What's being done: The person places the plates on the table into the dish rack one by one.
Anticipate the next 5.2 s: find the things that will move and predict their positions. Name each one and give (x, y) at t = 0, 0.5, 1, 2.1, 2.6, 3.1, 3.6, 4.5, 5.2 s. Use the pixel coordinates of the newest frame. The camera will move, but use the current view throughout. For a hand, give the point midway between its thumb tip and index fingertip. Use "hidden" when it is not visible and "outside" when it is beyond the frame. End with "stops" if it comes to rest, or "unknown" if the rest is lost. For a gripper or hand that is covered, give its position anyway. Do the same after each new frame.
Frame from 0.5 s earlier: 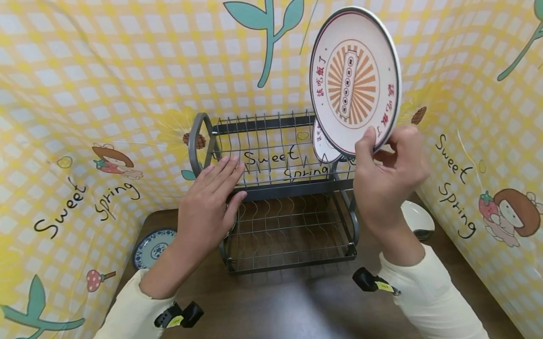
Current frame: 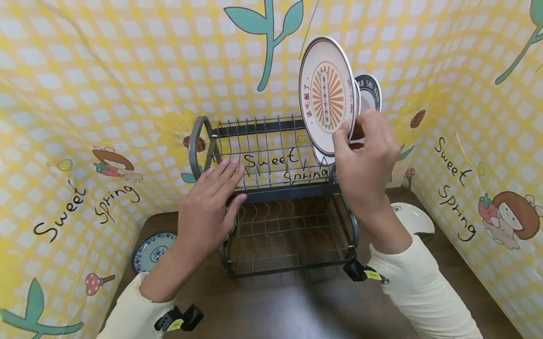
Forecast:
white plate with orange sunburst: (327, 97) (319, 106) (314, 116) (314, 122) (318, 122) stops
right hand: (340, 127) (327, 124) (320, 127) (317, 123) (322, 132) (320, 131) (321, 129) (370, 162) (354, 177)

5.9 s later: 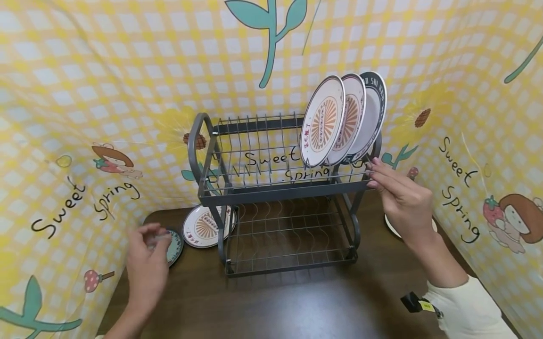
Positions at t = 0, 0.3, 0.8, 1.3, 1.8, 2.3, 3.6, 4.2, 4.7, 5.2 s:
white plate with orange sunburst: (209, 225) (209, 225) (209, 225) (209, 224) (205, 225) (201, 227) (168, 239) (211, 248) (238, 252) (261, 251)
left hand: (158, 227) (179, 257) (181, 249) (186, 240) (188, 239) (179, 244) (137, 250) (172, 243) (200, 243) (221, 240)
right hand: (358, 177) (357, 176) (358, 178) (359, 179) (358, 178) (358, 178) (359, 179) (358, 178) (370, 184) (319, 223)

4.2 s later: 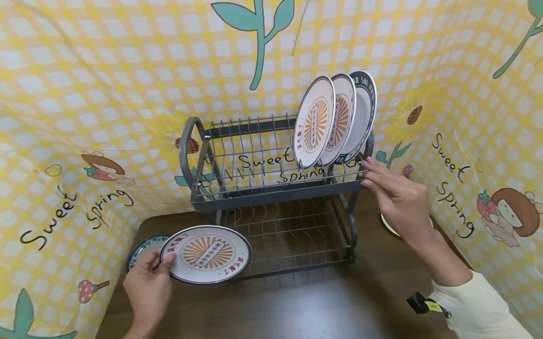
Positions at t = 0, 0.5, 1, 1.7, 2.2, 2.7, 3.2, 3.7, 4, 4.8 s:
white plate with orange sunburst: (205, 253) (233, 257) (256, 254) (268, 244) (275, 245) (290, 223) (312, 149) (300, 112) (293, 107) (288, 116)
left hand: (166, 249) (194, 248) (216, 245) (227, 239) (231, 237) (204, 203) (213, 190) (213, 191) (212, 190) (215, 193)
right hand: (351, 178) (363, 183) (314, 225) (295, 238) (299, 241) (327, 234) (351, 187) (329, 147) (315, 132) (296, 129)

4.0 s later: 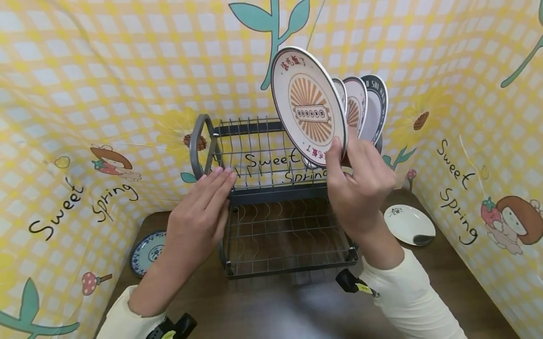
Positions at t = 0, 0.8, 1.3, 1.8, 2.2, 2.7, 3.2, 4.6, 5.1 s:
white plate with orange sunburst: (309, 107) (301, 116) (300, 122) (303, 122) (304, 123) stops
right hand: (330, 132) (308, 129) (302, 123) (307, 127) (310, 125) (312, 125) (313, 114) (417, 220) (416, 237)

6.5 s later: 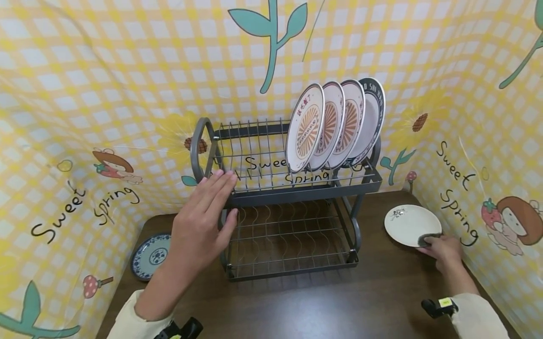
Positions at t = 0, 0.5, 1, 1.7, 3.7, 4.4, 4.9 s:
small cream plate with dark flower motif: (413, 226) (410, 204) (413, 180) (434, 155) (333, 77) (287, 95) (276, 116)
right hand: (416, 238) (415, 218) (420, 197) (437, 176) (352, 123) (305, 112) (279, 114)

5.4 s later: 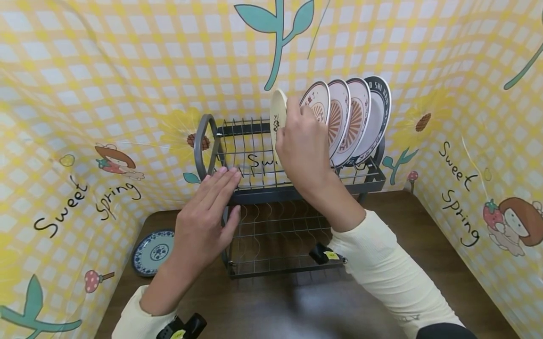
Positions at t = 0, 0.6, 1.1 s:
small cream plate with dark flower motif: (279, 125) (282, 132) (285, 135)

